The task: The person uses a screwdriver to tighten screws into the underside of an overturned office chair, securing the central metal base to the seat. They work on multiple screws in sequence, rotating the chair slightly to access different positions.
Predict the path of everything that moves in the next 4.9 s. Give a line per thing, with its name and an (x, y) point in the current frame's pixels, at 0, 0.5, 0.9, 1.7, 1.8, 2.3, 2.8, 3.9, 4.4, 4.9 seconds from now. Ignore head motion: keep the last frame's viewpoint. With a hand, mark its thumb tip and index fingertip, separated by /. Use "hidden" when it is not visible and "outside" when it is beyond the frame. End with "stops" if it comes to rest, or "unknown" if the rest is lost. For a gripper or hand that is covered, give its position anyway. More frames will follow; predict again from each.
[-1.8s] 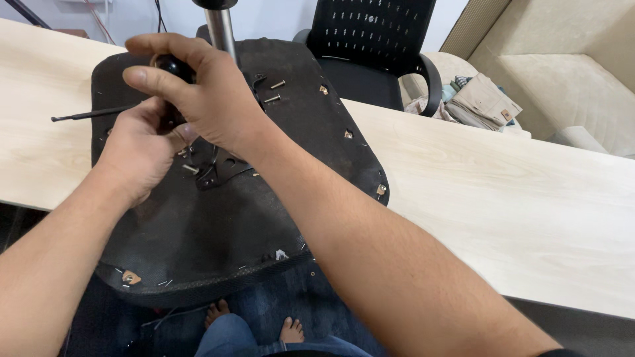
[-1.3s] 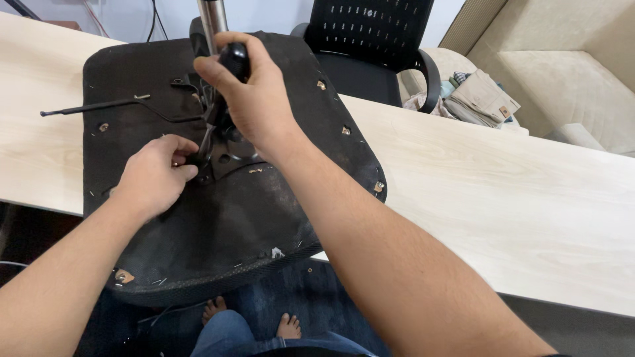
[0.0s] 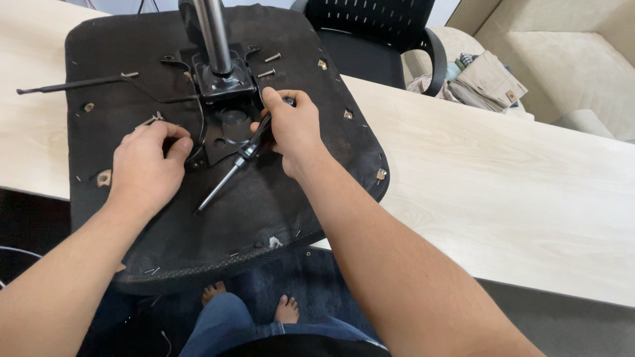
black-handled screwdriver: (248, 151) (249, 144) (250, 144) (272, 122) (274, 124) (284, 137) (309, 150) (289, 149) (296, 159) (283, 174)
black office chair seat with metal base: (227, 126) (227, 126) (227, 126) (227, 125) (224, 124) (218, 122) (213, 124) (197, 122) stops
left hand: (186, 142)/(184, 139) (182, 139)/(181, 139) (184, 138)/(182, 142) (188, 148)/(177, 134) (182, 144)/(170, 128) (179, 140)/(170, 116) (113, 159)/(75, 142) (96, 147)/(53, 125) (100, 156)/(52, 134) (98, 129)/(60, 108)
right hand: (265, 91)/(269, 98) (278, 89)/(278, 99) (279, 88)/(280, 97) (311, 78)/(309, 85) (312, 79)/(312, 84) (323, 93)/(322, 100) (337, 112)/(341, 114) (332, 122)/(335, 125) (332, 128)/(335, 131) (323, 143)/(326, 147)

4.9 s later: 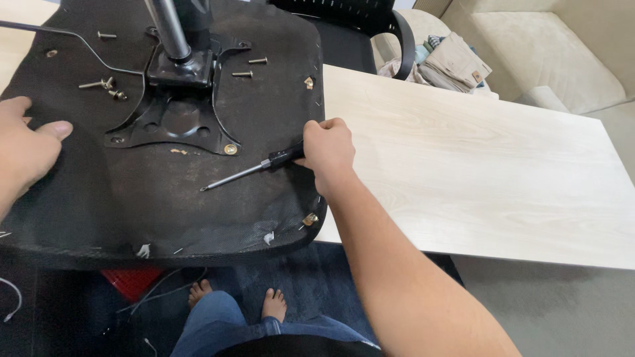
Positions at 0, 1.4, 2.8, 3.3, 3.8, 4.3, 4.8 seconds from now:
black-handled screwdriver: (272, 161) (250, 182) (256, 161) (259, 162) (251, 135) (251, 126) (262, 110)
black office chair seat with metal base: (178, 114) (164, 110) (169, 113) (181, 124) (173, 114) stops
left hand: (64, 126)/(17, 105) (42, 126)/(50, 137) (48, 147)/(37, 140) unknown
right hand: (311, 127)/(313, 131) (286, 145)/(295, 146) (297, 134)/(303, 137) (300, 133)/(305, 135) (296, 105)/(300, 107) (295, 96)/(301, 97) (307, 74)/(311, 80)

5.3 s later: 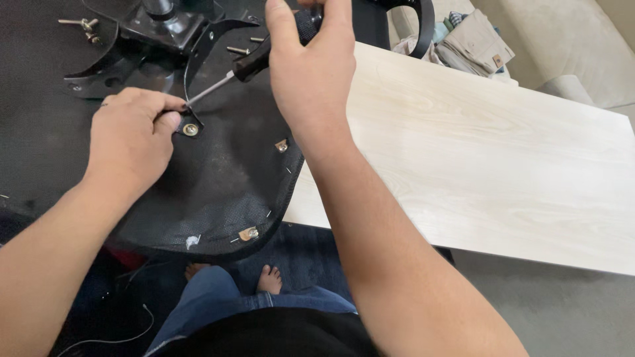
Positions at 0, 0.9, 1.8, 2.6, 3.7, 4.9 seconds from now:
black-handled screwdriver: (248, 66) (175, 34) (149, 19) outside (142, 50) (151, 24)
left hand: (177, 117)/(181, 107) (185, 129)/(179, 122) (187, 131)/(179, 128) (188, 130)/(180, 125) (172, 44)/(150, 46) (162, 10)/(158, 4)
right hand: (277, 6)/(299, 2) (138, 18)/outside (87, 22)/outside outside outside outside

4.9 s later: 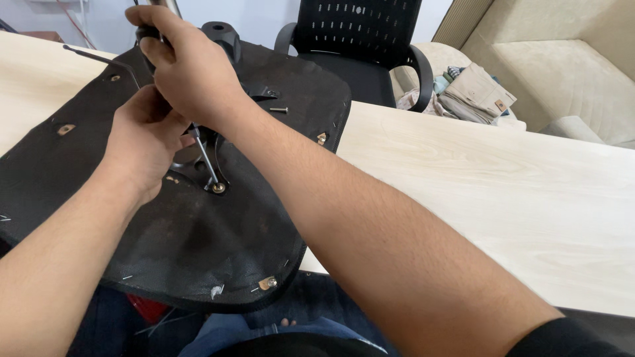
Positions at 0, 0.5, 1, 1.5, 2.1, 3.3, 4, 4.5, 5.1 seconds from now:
black-handled screwdriver: (185, 109) (182, 108) (181, 123) (188, 117) (182, 117) (168, 124) (173, 115) (188, 122) (216, 112)
metal screw with brass washer: (218, 187) (217, 186) (218, 191) (216, 190) (205, 185) (215, 192) (208, 184) (211, 185) (217, 186)
left hand: (193, 100)/(189, 95) (194, 107)/(190, 104) (203, 118)/(177, 105) (199, 109)/(194, 109) (192, 107)/(181, 104) (176, 113)/(180, 106) (172, 100)/(177, 104) (201, 117)/(185, 113) (233, 195)/(221, 178)
right hand: (141, 41)/(131, 12) (142, 47)/(131, 8) (131, 61)/(125, 24) (131, 50)/(130, 16) (123, 48)/(126, 11) (122, 67)/(109, 24) (113, 54)/(105, 9) (150, 62)/(139, 32) (188, 79)/(206, 13)

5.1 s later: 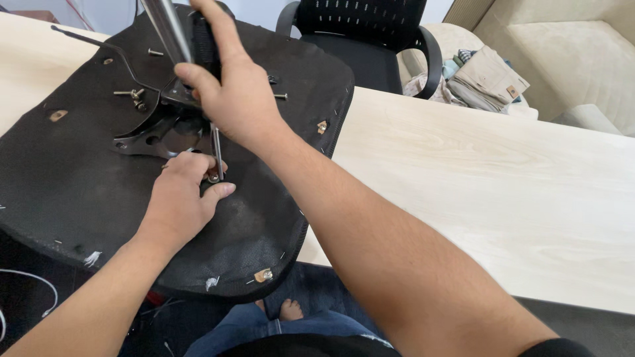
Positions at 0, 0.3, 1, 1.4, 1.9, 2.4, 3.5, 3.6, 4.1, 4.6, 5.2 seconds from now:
black-handled screwdriver: (211, 104) (224, 103) (207, 111) (189, 107) (190, 107) (182, 107) (179, 106) (179, 106) (182, 102) (183, 103) (177, 104)
left hand: (230, 187)/(219, 170) (225, 183)/(215, 166) (222, 174)/(216, 163) stops
right hand: (182, 69)/outside (203, 57)/(233, 8) (174, 59)/(183, 28) (135, 52)/(143, 26) (136, 36)/(139, 19) (124, 27)/(133, 13) (120, 14)/(117, 0) (123, 18)/(118, 4) (133, 22)/(135, 11) (120, 24)/(130, 15) (123, 19)/outside

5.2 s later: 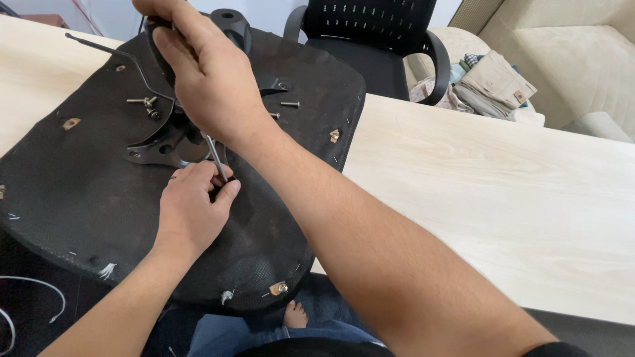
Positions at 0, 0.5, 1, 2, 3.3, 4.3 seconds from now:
left hand: (234, 185)/(227, 181) (232, 180)/(228, 177) (231, 178)/(225, 182) (220, 136)/(218, 141) (201, 99)/(187, 85) (201, 105)/(186, 96)
right hand: (148, 32)/(143, 6) (143, 37)/(142, 5) (127, 48)/(133, 11) (148, 43)/(139, 2) (142, 55)/(150, 12) (147, 38)/outside

